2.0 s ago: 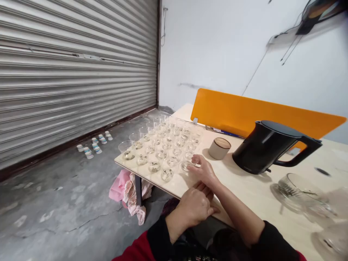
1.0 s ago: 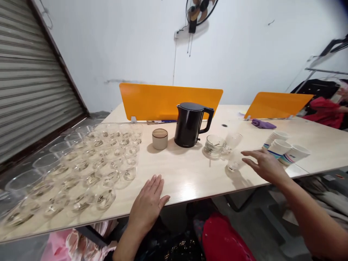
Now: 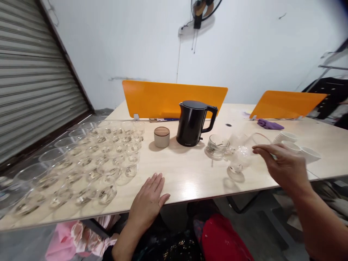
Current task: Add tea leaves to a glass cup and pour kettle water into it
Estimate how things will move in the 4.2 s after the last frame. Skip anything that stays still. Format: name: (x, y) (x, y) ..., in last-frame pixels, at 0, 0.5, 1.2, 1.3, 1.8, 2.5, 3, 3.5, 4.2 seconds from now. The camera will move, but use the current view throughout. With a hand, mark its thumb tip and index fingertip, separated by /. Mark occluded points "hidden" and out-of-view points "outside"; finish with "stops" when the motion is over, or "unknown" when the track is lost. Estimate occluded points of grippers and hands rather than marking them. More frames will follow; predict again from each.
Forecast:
clear plastic cup: (249, 152) (172, 159) (162, 161) stops
beige ceramic tea jar: (162, 138) (162, 138) (162, 138) (162, 138) (161, 137) (187, 154) (174, 181) (170, 181) (174, 180)
round wooden lid: (162, 131) (162, 131) (162, 131) (162, 131) (161, 130) (190, 148) (176, 174) (169, 175) (193, 162)
left hand: (167, 193)/(166, 179) (168, 192)/(165, 177) (169, 192)/(165, 176) (169, 192)/(165, 176) (169, 192)/(165, 176) (168, 192)/(165, 176) (182, 194)/(164, 166) (176, 185)/(164, 164) (180, 192)/(165, 168)
right hand: (258, 149)/(252, 148) (174, 157)/(172, 161) (166, 160)/(163, 154) (171, 151)/(168, 144) (156, 135)/(161, 123) (183, 152)/(188, 139) (171, 183)/(173, 158) (162, 183)/(167, 159) (185, 165)/(189, 149)

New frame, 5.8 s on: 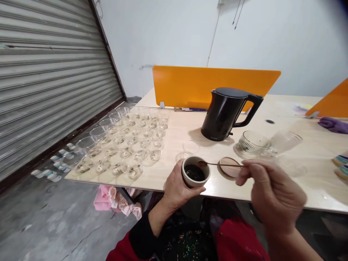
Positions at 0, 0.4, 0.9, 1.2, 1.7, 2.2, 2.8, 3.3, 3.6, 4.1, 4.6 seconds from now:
beige ceramic tea jar: (195, 174) (195, 174) (195, 174) (195, 174) (196, 173) (196, 174) (195, 174) (199, 176) (200, 177) (203, 178) (198, 178)
round wooden lid: (229, 168) (229, 168) (229, 168) (229, 168) (229, 168) (229, 168) (229, 168) (229, 168) (229, 168) (224, 164) (198, 170)
long golden spoon: (220, 165) (204, 175) (206, 173) (209, 166) (213, 156) (200, 146) (271, 137) (248, 144) (247, 147) (245, 152) (241, 161)
left hand: (204, 188)/(186, 159) (204, 187)/(185, 159) (203, 188)/(186, 159) (203, 188)/(186, 159) (204, 188)/(186, 159) (204, 188)/(187, 159) (202, 187)/(185, 159) (206, 191)/(189, 161) (207, 191)/(189, 162) (211, 194)/(191, 162) (209, 187)/(191, 161)
right hand: (252, 165)/(244, 162) (215, 172)/(210, 172) (221, 166)/(215, 170) (234, 154)/(229, 157) (241, 145)/(235, 150) (215, 147)/(210, 147) (293, 143)/(284, 139) (257, 140)/(253, 142) (257, 151)/(271, 144) (220, 166)/(224, 153) (190, 179)/(191, 155)

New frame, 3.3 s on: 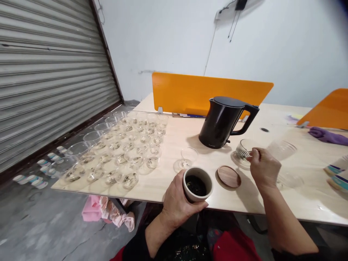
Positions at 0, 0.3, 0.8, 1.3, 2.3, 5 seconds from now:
beige ceramic tea jar: (197, 186) (198, 187) (201, 188) (197, 188) (209, 137) (187, 136)
round wooden lid: (229, 177) (229, 177) (223, 174) (197, 182) (216, 130) (189, 128)
long golden spoon: (246, 153) (245, 156) (244, 163) (241, 173) stops
black electric kettle: (221, 123) (221, 123) (221, 123) (221, 123) (221, 123) (250, 169)
left hand: (205, 202)/(187, 170) (206, 203)/(187, 171) (210, 206)/(189, 171) (208, 198)/(189, 170) (180, 177)/(179, 169) (238, 185)/(213, 154)
right hand: (254, 150)/(250, 151) (255, 161)/(268, 154) (218, 175)/(222, 162) (189, 191)/(190, 165) (207, 136)/(213, 116) unknown

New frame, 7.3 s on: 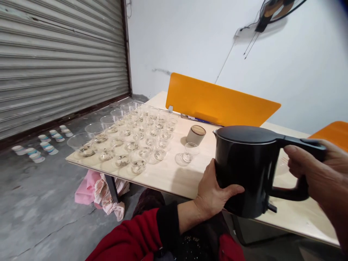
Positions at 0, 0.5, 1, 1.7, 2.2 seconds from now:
clear plastic cup: (189, 153) (189, 153) (189, 153) (191, 152) (202, 160)
black electric kettle: (246, 170) (235, 146) (229, 134) stops
left hand: (247, 188)/(225, 160) (214, 186)/(206, 165) (198, 179)/(196, 164) (191, 159)/(183, 143) (197, 168)/(196, 155)
right hand: (288, 144)/(297, 157) (266, 137)/(274, 142) (254, 124)/(261, 129) unknown

